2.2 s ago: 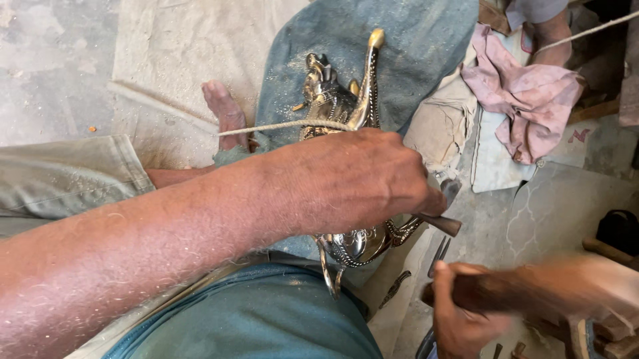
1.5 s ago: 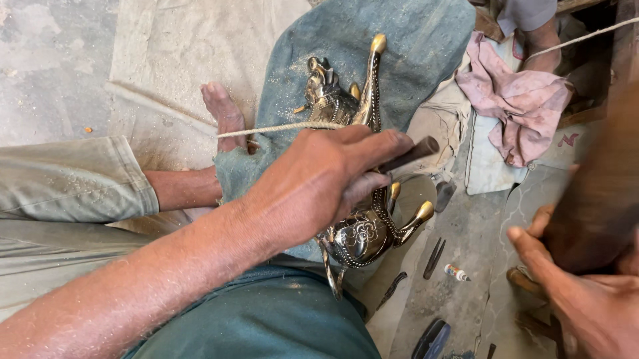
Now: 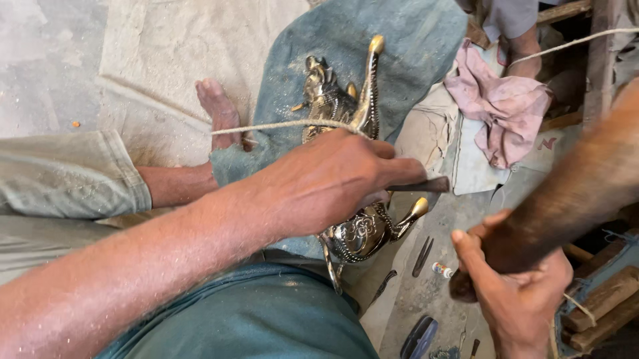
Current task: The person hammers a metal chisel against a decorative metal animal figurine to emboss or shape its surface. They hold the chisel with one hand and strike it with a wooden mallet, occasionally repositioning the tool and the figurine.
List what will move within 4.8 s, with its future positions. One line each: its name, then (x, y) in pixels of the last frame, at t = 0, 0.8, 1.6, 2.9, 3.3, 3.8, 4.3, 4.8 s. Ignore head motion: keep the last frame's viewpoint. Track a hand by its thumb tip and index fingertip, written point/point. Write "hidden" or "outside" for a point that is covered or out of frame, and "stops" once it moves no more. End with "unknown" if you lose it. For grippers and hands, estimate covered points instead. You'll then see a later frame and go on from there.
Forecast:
metal chisel: (411, 185) (404, 235) (401, 176) (361, 155) (393, 195) (393, 220) (399, 185) (404, 212)
wooden mallet stick: (559, 204) (441, 273) (544, 175) (603, 156) (544, 227) (548, 294) (548, 271) (521, 265)
left hand: (387, 193)/(422, 172) (388, 210)/(422, 216) (376, 196)/(411, 159) (358, 182)/(363, 138) (365, 195)/(414, 183) (375, 212)/(408, 209) (375, 209)/(425, 178) (384, 193)/(425, 198)
right hand: (456, 242)/(472, 234) (419, 273)/(443, 271) (492, 237)/(515, 208) (526, 212)/(540, 187) (469, 259)/(491, 249) (457, 256)/(474, 259) (453, 269)/(475, 267) (449, 268)/(475, 254)

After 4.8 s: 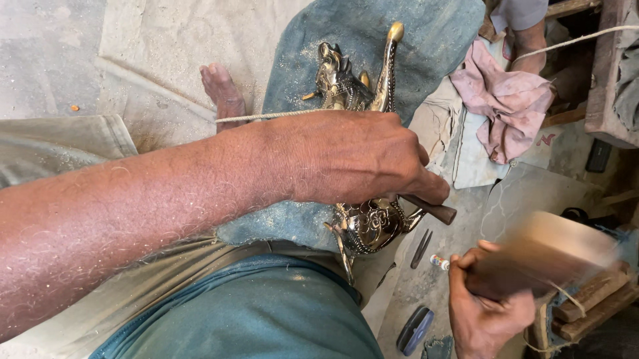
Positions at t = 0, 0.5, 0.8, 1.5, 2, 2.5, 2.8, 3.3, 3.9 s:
metal chisel: (427, 206) (420, 189) (407, 173) (365, 136) (341, 142) (278, 97) (299, 131) (313, 260) (348, 321)
wooden mallet stick: (534, 259) (571, 270) (570, 250) (478, 124) (473, 110) (433, 195) (382, 265) hidden hidden
loop of pale rope: (285, 114) (285, 114) (285, 114) (285, 114) (285, 114) (285, 114) (395, 130) (423, 220) (409, 275)
left hand: (408, 187)/(449, 192) (385, 185)/(440, 172) (380, 188)/(418, 153) (369, 167)/(365, 129) (354, 161)/(335, 146) (303, 111)/(292, 90) (320, 129)/(313, 62) (346, 256)/(344, 245) (354, 328)/(374, 291)
right hand: (461, 261)/(488, 248) (481, 251)/(517, 237) (495, 227)/(528, 208) (537, 170)/(535, 132) (574, 168)/(540, 93) (406, 207)/(418, 196) (392, 256)/(402, 233) (400, 257)/(409, 237) (429, 206)/(435, 185)

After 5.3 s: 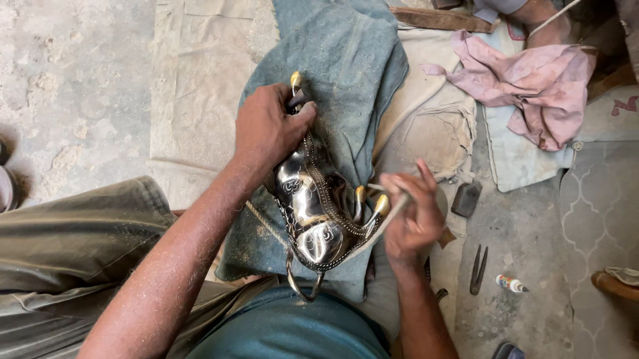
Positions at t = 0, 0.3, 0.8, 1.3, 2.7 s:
metal chisel: (298, 102) (290, 104) (306, 108) (322, 110) (373, 243)
engraved brass animal figurine: (310, 191) (309, 192) (302, 207) (303, 209) (279, 201)
loop of pale rope: (371, 239) (359, 272) (341, 280) (347, 290) (222, 216)
left hand: (325, 95)/(309, 93) (316, 93)/(298, 110) (331, 97)/(312, 108) (338, 103)/(325, 102) (367, 270)/(384, 223)
right hand: (388, 174)/(394, 165) (371, 229)/(391, 197) (363, 263)/(378, 227) (356, 271)/(366, 252) (427, 295)/(455, 270)

